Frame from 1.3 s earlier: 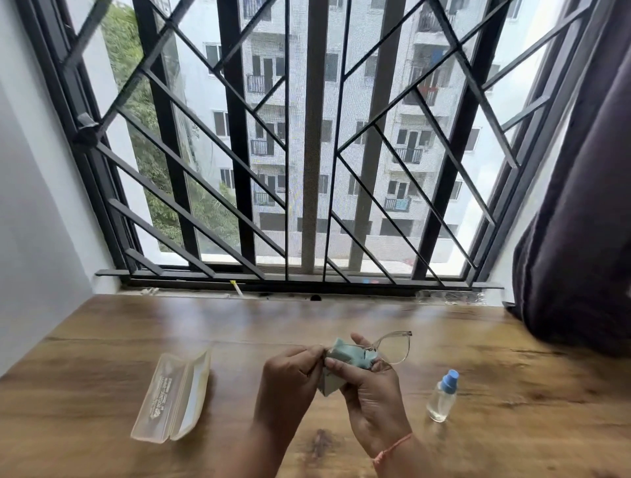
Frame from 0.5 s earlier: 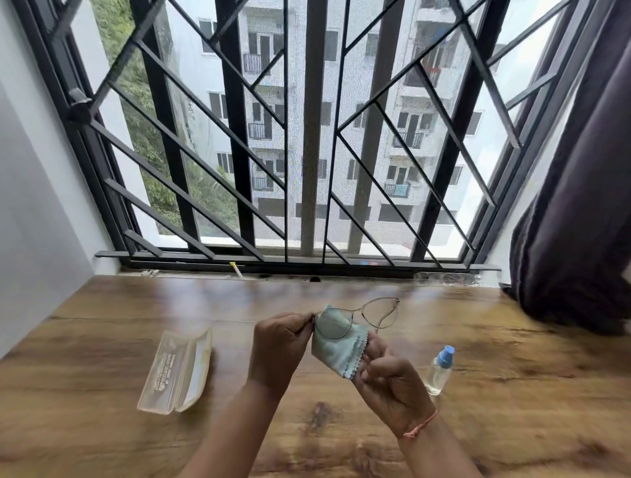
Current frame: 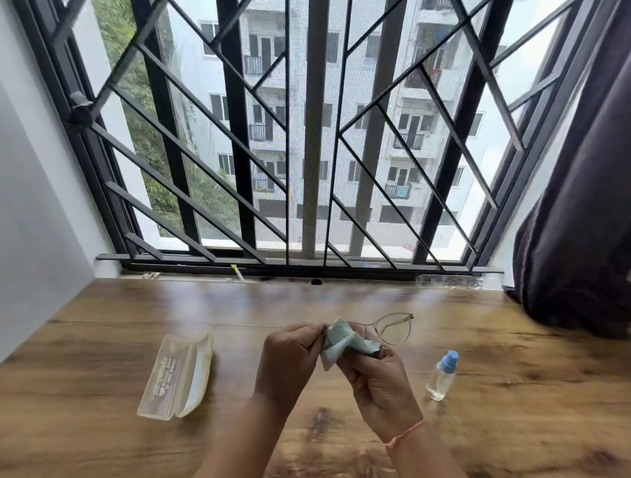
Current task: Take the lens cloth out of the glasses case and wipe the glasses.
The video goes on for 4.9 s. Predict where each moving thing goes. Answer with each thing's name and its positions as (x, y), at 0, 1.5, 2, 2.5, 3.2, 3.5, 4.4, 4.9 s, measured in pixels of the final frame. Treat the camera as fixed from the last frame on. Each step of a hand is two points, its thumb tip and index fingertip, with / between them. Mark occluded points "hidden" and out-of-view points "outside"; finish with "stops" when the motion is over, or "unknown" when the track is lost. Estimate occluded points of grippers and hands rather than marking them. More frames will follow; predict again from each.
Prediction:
clear-framed eyeglasses: (371, 328) (368, 339) (374, 342) (364, 346) (346, 343) (348, 339) (353, 335) (355, 341)
light green lens cloth: (344, 342) (350, 355) (342, 356) (344, 365) (405, 336) (378, 326) (386, 339) (387, 340)
left hand: (326, 334)/(327, 332) (327, 341)/(328, 334) (329, 343)/(334, 337) (318, 346)/(321, 337) (304, 344)/(305, 337) (308, 342)/(308, 337) (310, 345)/(310, 341) (312, 349)/(311, 346)
right hand: (333, 357)/(336, 328) (347, 350)/(358, 325) (336, 342)/(347, 332) (343, 353)/(365, 330) (392, 333)/(414, 310) (359, 343)/(365, 313) (376, 344)/(393, 325) (386, 344)/(380, 333)

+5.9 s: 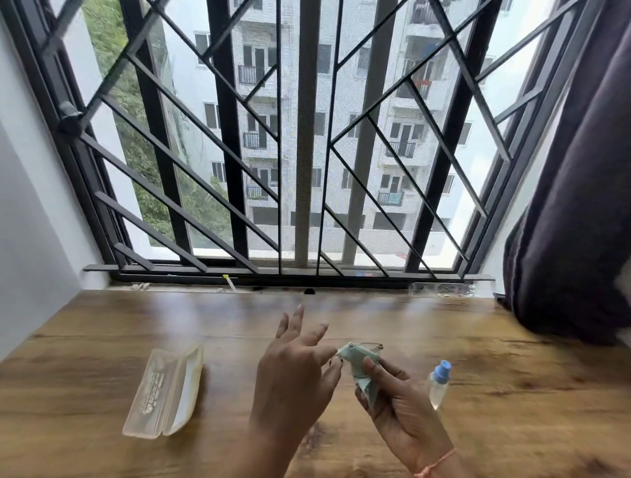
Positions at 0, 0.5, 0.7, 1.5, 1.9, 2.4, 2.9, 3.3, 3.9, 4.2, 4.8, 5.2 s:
clear-framed eyeglasses: (338, 355) (353, 349) (349, 349) (331, 347) (324, 342) (322, 338) (324, 343) (330, 343) (333, 342) (342, 348) (348, 351) (356, 357)
light green lens cloth: (361, 365) (378, 356) (375, 359) (395, 417) (424, 340) (391, 381) (362, 414) (365, 360) (369, 360) (375, 371) (377, 361) (381, 367)
left hand: (343, 370)/(339, 357) (292, 364)/(295, 337) (296, 355)/(298, 339) (286, 351)/(286, 339) (278, 355)/(279, 341) (278, 348)/(274, 334) (281, 352)/(279, 342) (284, 350)/(282, 337) (284, 352)/(283, 339) (289, 358)/(289, 346) (299, 365)/(301, 358) (310, 364)/(309, 358)
right hand: (361, 371)/(349, 358) (394, 368)/(368, 346) (390, 374)/(363, 350) (391, 386)/(388, 379) (461, 325)/(436, 325) (410, 355)/(433, 349) (403, 377)/(380, 368) (392, 382)/(359, 351) (371, 375)/(367, 350) (368, 367)/(372, 348) (404, 340)/(392, 340) (382, 350)/(383, 342)

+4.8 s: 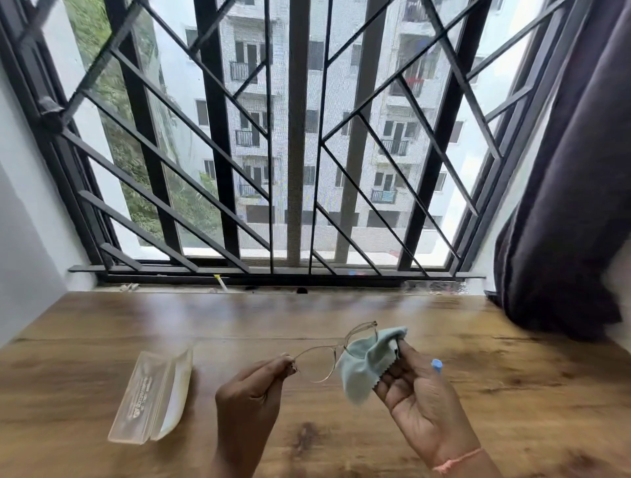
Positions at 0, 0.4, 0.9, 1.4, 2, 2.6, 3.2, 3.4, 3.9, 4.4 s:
clear-framed eyeglasses: (338, 352) (347, 358) (354, 370) (356, 366) (350, 357) (350, 359) (345, 364) (343, 361) (342, 360) (339, 365)
light green lens cloth: (368, 362) (371, 368) (380, 388) (393, 378) (375, 380) (376, 382) (361, 384) (368, 389) (368, 374) (381, 376)
left hand: (288, 367)/(291, 360) (300, 367)/(299, 360) (302, 374)/(304, 365) (303, 374)/(304, 360) (295, 359)/(297, 350) (295, 361)/(298, 350) (288, 362)/(292, 347) (285, 362)/(287, 345) (286, 364)/(289, 351) (281, 369)/(283, 356)
right hand: (395, 340)/(383, 340) (372, 350)/(373, 343) (373, 369)/(374, 359) (420, 399)/(381, 359) (390, 379)/(364, 359) (373, 348)/(372, 356) (357, 364)/(357, 363) (374, 343)/(365, 360) (369, 391)/(368, 350) (369, 371)/(383, 354)

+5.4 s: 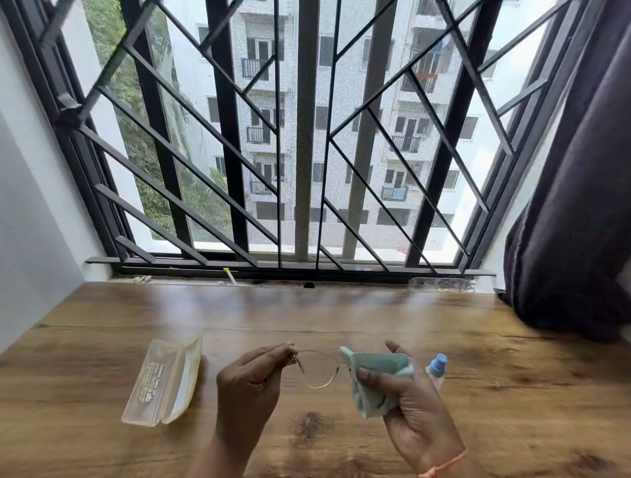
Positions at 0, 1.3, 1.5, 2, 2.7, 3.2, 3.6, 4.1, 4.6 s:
clear-framed eyeglasses: (342, 364) (322, 350) (324, 350) (323, 352) (342, 340) (337, 341) (340, 338) (338, 325) (305, 339)
light green lens cloth: (375, 379) (416, 349) (407, 344) (397, 354) (366, 368) (378, 359) (411, 346) (370, 367) (398, 366)
left hand: (287, 353)/(291, 345) (267, 354)/(269, 339) (271, 357)/(272, 339) (282, 361)/(286, 332) (342, 357)/(351, 317) (348, 345)/(346, 333) (345, 352)/(340, 342) (333, 338)/(336, 335) (301, 349)/(302, 351)
right hand: (357, 381)/(379, 340) (403, 344)/(427, 307) (386, 342)/(416, 293) (368, 358)/(422, 279) (346, 357)/(386, 289) (358, 349)/(397, 285) (389, 338)/(441, 276) (357, 351)/(376, 301) (404, 343)/(412, 326)

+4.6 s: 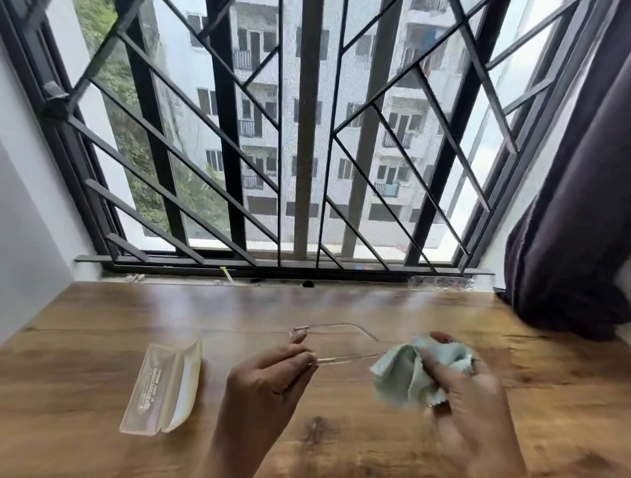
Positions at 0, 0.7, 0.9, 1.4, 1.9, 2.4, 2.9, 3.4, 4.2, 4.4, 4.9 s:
clear-framed eyeglasses: (317, 347) (306, 367) (312, 370) (341, 373) (351, 405) (356, 409) (350, 389) (314, 372) (274, 379) (272, 367) (278, 355)
light green lens cloth: (412, 373) (336, 396) (353, 387) (362, 418) (356, 441) (380, 419) (354, 415) (378, 383) (330, 393) (285, 387) (340, 369)
left hand: (314, 358)/(314, 359) (310, 391)/(313, 381) (316, 393)/(317, 384) (333, 398)/(331, 387) (346, 435)/(346, 423) (345, 427)/(344, 415) (343, 414)/(341, 403) (295, 392)/(293, 383) (256, 394)/(259, 387) (261, 387)/(263, 379) (254, 368)/(255, 358)
right hand: (419, 350)/(425, 331) (355, 383)/(340, 328) (353, 367)/(351, 325) (360, 425)/(353, 387) (363, 432)/(354, 418) (395, 412)/(392, 404) (366, 406)/(362, 398) (392, 372)/(389, 361) (343, 384)/(345, 371) (300, 384)/(296, 376) (353, 361)/(354, 351)

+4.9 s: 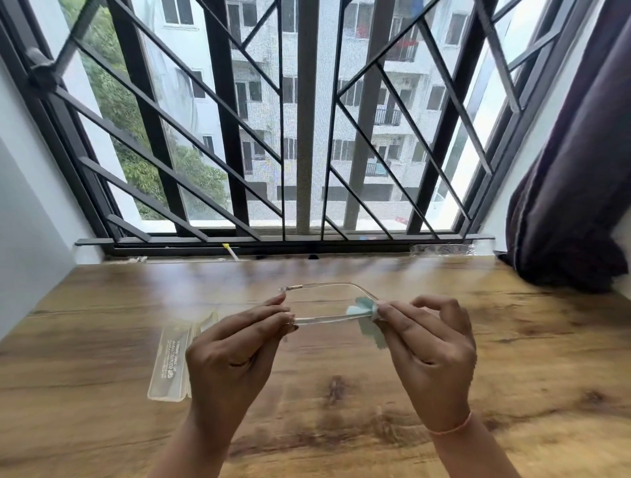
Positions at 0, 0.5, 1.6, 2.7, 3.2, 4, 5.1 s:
clear-framed eyeglasses: (308, 306) (312, 297) hidden (313, 325) (304, 317) (309, 326) (305, 325)
light green lens cloth: (368, 317) (321, 331) (367, 298) (360, 206) (367, 285) (358, 208) (358, 303)
left hand: (285, 320)/(286, 311) (306, 323)/(311, 311) unknown
right hand: (381, 309)/(380, 300) (330, 321)/(322, 307) (367, 295)/(364, 279) (355, 205)/(360, 189) (356, 275)/(363, 263) (358, 213)/(367, 204) (383, 319)/(368, 299)

